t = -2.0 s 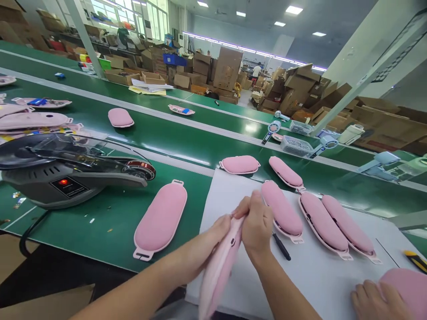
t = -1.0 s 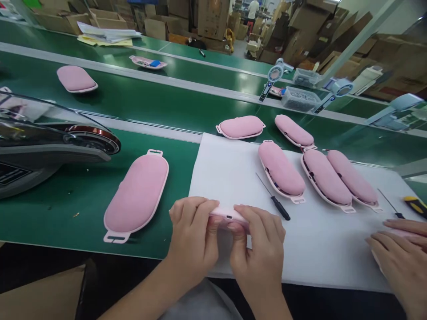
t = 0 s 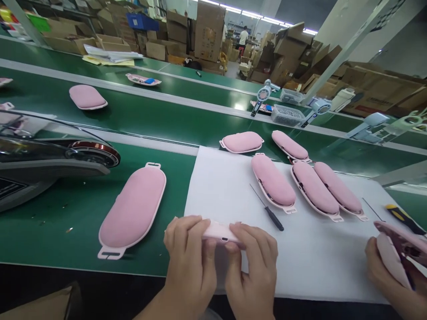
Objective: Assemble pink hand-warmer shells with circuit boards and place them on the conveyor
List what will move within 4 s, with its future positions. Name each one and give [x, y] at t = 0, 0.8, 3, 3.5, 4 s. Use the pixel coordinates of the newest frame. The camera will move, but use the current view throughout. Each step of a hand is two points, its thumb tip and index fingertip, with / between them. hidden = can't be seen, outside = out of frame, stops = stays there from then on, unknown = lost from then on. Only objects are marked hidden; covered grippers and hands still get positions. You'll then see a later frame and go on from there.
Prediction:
pink hand-warmer shell: [220, 235] [206, 228] [245, 119] stops
pink hand-warmer shell: [242, 141] [242, 141] [246, 136] [187, 218] [208, 223]
left hand: [203, 240]/[211, 225] [187, 240]/[194, 221] unknown
right hand: [235, 243]/[230, 229] [221, 242]/[224, 225] [238, 120]/[245, 115] [188, 234]/[210, 189] [237, 219]/[227, 207]

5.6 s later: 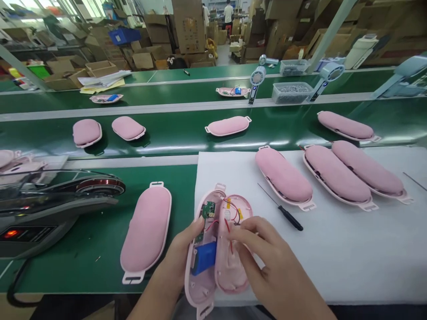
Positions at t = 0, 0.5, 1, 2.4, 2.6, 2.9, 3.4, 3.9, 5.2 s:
pink hand-warmer shell: [216, 247] [215, 248] [216, 253] [216, 256] [219, 259] [225, 261] [220, 251] [220, 249] [222, 252]
left hand: [209, 218]/[228, 223] [208, 219]/[233, 223] [213, 223]/[226, 204] [211, 223]/[226, 214] [219, 231]/[226, 203] [224, 234]/[232, 201] [207, 219]/[224, 212] [210, 212]/[226, 206] [212, 227]/[213, 199]
right hand: [247, 246]/[225, 243] [242, 242]/[229, 251] [225, 221]/[217, 215] [227, 226]/[228, 231] [230, 227]/[230, 235] [235, 232]/[238, 239] [238, 212]/[241, 204] [243, 224]/[232, 221] [227, 228]/[228, 240]

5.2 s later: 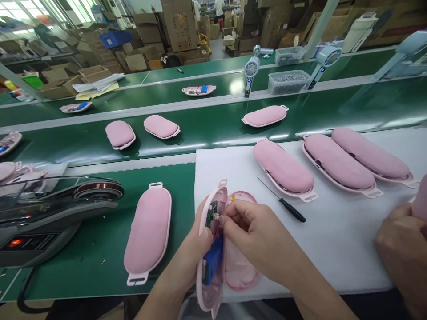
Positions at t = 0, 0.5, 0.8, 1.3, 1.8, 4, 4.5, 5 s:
pink hand-warmer shell: [222, 249] [220, 248] [219, 247] [218, 250] [220, 249] hidden [237, 268] [238, 271]
black-handled screwdriver: [287, 205] [287, 205] [287, 205] [287, 205] [287, 205] [258, 292] [268, 263] [258, 264]
right hand: [226, 224]/[227, 236] [248, 196]/[240, 205] [246, 198]/[251, 203] [225, 227]/[227, 232] [234, 226]/[236, 231] [266, 313]/outside [268, 273]/[281, 284] [259, 281]/[267, 301]

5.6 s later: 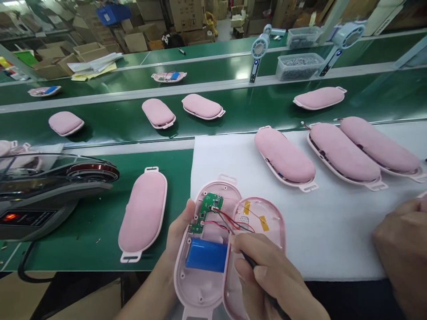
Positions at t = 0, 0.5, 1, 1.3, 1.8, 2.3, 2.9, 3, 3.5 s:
pink hand-warmer shell: [227, 253] [220, 232] [214, 215] [228, 217] [222, 223] [214, 227] [211, 225] [211, 222] [207, 227]
black-handled screwdriver: [248, 259] [263, 190] [297, 200] stops
right hand: [242, 256]/[247, 290] [269, 207]/[266, 201] [244, 225]/[248, 216] [240, 224]/[246, 216] [250, 222]/[244, 197] [221, 227]/[227, 198] [220, 218]/[226, 194] [222, 213]/[228, 192] [214, 221]/[222, 199]

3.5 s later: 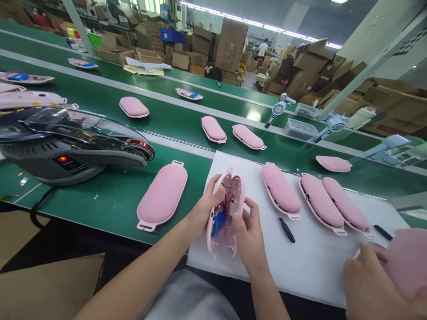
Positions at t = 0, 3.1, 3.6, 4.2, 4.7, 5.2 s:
pink hand-warmer shell: [225, 214] [223, 236] [238, 227] [226, 213] [234, 226] [237, 224]
right hand: [233, 210]/[236, 200] [237, 177]/[235, 188] outside/[348, 228] [241, 213]/[236, 203] [244, 229]/[243, 219] [244, 230]/[244, 216]

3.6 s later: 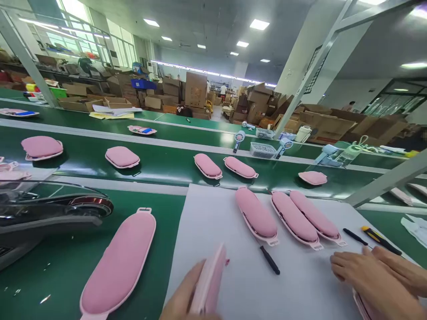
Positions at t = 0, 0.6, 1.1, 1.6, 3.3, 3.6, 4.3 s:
pink hand-warmer shell: [209, 289] [196, 271] [212, 282] [213, 281] [197, 163] stops
pink hand-warmer shell: [208, 166] [208, 166] [208, 166] [208, 166] [225, 163] [214, 162] [189, 267]
right hand: [369, 267]/[313, 256] [209, 271]/[206, 253] [222, 285]/[220, 269] [220, 288]/[219, 267] [224, 167]/[228, 164] [208, 177]/[220, 164] [198, 274]/[196, 249]

